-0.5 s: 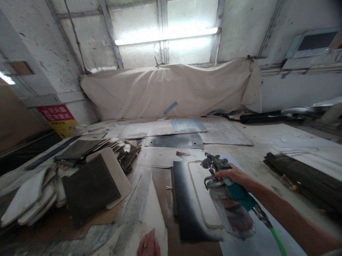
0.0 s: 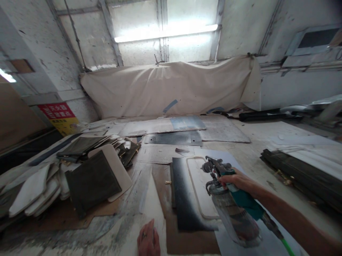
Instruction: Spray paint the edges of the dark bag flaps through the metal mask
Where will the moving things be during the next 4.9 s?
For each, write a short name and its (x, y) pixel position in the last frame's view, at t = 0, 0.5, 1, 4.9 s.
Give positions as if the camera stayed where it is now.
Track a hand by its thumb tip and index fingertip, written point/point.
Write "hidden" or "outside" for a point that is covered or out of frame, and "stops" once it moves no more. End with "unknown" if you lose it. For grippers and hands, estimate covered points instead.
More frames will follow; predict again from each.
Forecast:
metal spray gun with teal grip: (229, 197) (244, 215) (259, 236) (165, 233)
left hand: (154, 232)/(153, 222) (155, 231)/(153, 222) (155, 232)/(153, 222) outside/(126, 249)
right hand: (220, 180)/(225, 186) (233, 196)/(238, 203) (248, 218)/(252, 221) (162, 230)/(165, 219)

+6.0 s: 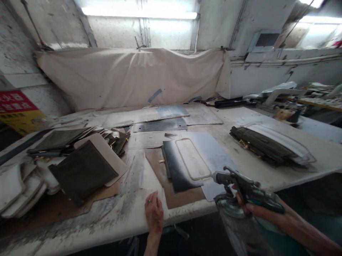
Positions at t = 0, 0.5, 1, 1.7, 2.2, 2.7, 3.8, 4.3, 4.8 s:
metal spray gun with teal grip: (243, 205) (234, 192) (226, 186) (222, 185) (225, 189) (243, 193) (122, 170) (127, 168) (132, 167)
right hand: (246, 203)/(241, 201) (228, 186)/(228, 186) (219, 180)/(220, 181) (211, 175)/(212, 177) (216, 183)/(218, 186) (232, 182)/(235, 184) (111, 168)/(112, 163) unknown

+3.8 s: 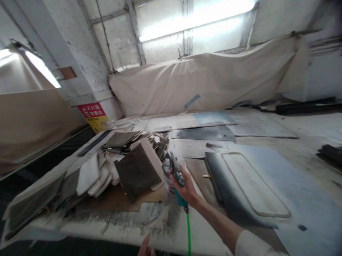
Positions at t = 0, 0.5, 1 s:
metal spray gun with teal grip: (174, 178) (179, 177) (183, 176)

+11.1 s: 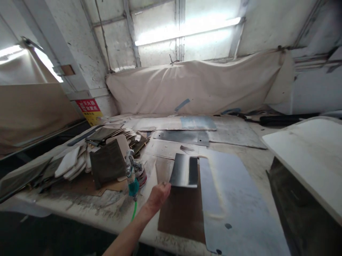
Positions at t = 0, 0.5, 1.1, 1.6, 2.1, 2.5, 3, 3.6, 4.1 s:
black mask sheet with white overspray: (185, 171) (181, 131) (182, 132) (184, 134) (183, 136) (182, 137) (178, 138) (189, 162) (186, 183)
dark olive bag with white flap: hidden (183, 182) (193, 175) (194, 177) (196, 180) (196, 179) (195, 179) (202, 181) (204, 184)
left hand: (168, 187)/(169, 190) (170, 121)/(170, 124) (172, 121)/(171, 124) (173, 125)/(171, 127) (172, 126)/(171, 128) (170, 127)/(170, 129) (164, 130)/(164, 133) (174, 170)/(177, 173) (178, 211)/(175, 213)

